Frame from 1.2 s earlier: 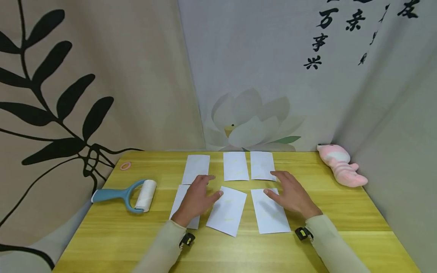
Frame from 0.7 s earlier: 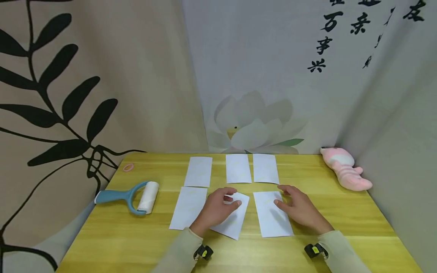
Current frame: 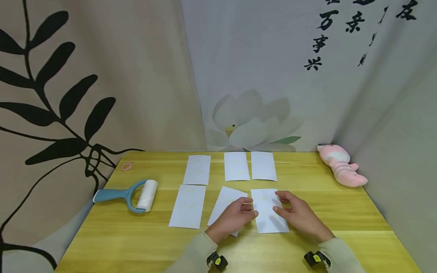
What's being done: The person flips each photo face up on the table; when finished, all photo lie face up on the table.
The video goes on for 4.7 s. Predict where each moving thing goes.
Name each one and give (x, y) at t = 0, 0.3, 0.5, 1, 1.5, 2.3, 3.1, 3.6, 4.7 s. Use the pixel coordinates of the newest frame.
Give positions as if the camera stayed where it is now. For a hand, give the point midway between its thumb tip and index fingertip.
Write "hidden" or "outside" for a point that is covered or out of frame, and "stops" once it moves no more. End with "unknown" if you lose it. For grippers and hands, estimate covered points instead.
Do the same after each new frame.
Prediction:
family photo: (270, 210) (269, 210) (270, 210) (270, 209) (271, 208) (271, 206) (273, 201) stops
left hand: (251, 205) (251, 204) (252, 204) (254, 205) (256, 204) (266, 199) (275, 201) (264, 197) (254, 199)
right hand: (270, 199) (271, 201) (270, 202) (266, 217) (267, 216) (265, 200) (272, 195) (274, 193) (281, 192)

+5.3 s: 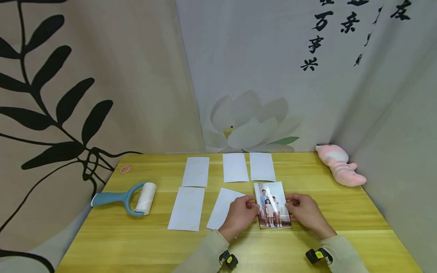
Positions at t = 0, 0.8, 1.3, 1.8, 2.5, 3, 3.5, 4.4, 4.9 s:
dog photo: (226, 211) (226, 211) (226, 211) (226, 211) (233, 211) (233, 210) (233, 209) (233, 205) (232, 201)
left hand: (253, 202) (251, 202) (233, 199) (214, 197) (218, 200) (218, 200) (217, 202) (223, 199) (231, 193)
right hand: (280, 201) (278, 202) (258, 198) (242, 203) (235, 207) (231, 217) (233, 215) (231, 211) (232, 199)

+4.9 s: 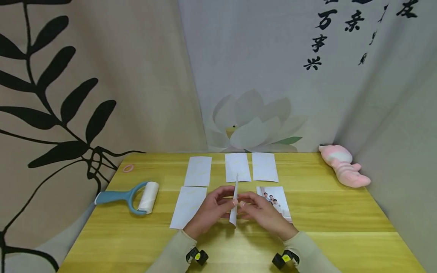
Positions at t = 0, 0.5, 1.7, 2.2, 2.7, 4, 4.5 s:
left hand: (233, 194) (245, 200) (221, 199) (222, 200) (222, 202) (199, 200) (181, 196)
right hand: (234, 200) (238, 196) (243, 202) (248, 199) (249, 203) (223, 201) (206, 202)

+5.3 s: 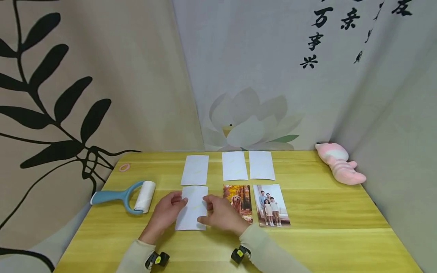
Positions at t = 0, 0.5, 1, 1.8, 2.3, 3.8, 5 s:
family photo: (192, 208) (193, 208) (192, 207) (192, 204) (199, 200) (212, 196) (202, 204)
left hand: (180, 195) (181, 197) (175, 197) (182, 198) (194, 191) (197, 190) (185, 197)
right hand: (196, 209) (193, 218) (195, 216) (194, 216) (199, 196) (218, 189) (212, 199)

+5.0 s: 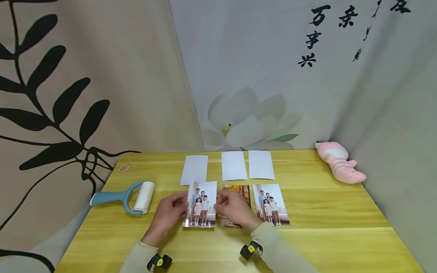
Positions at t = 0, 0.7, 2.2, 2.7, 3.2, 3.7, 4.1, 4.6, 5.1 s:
left hand: (184, 198) (185, 200) (222, 181) (239, 173) (248, 167) (248, 165) (247, 165) (249, 165) (252, 166)
right hand: (211, 199) (212, 203) (237, 183) (251, 174) (261, 168) stops

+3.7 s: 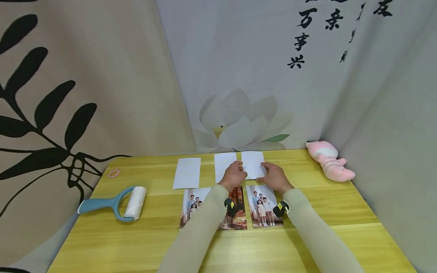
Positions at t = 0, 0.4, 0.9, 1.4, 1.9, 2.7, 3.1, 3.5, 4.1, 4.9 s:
portrait photo of a man: (253, 165) (253, 164) (253, 163) (254, 162) (254, 160) (260, 156) (260, 157) stops
left hand: (241, 167) (240, 166) (241, 166) (245, 167) (248, 164) (261, 163) (264, 167) (257, 167) (245, 162) (243, 164)
right hand: (255, 170) (256, 170) (256, 170) (255, 172) (253, 170) (259, 157) (259, 159) (259, 159) (261, 161) (262, 161)

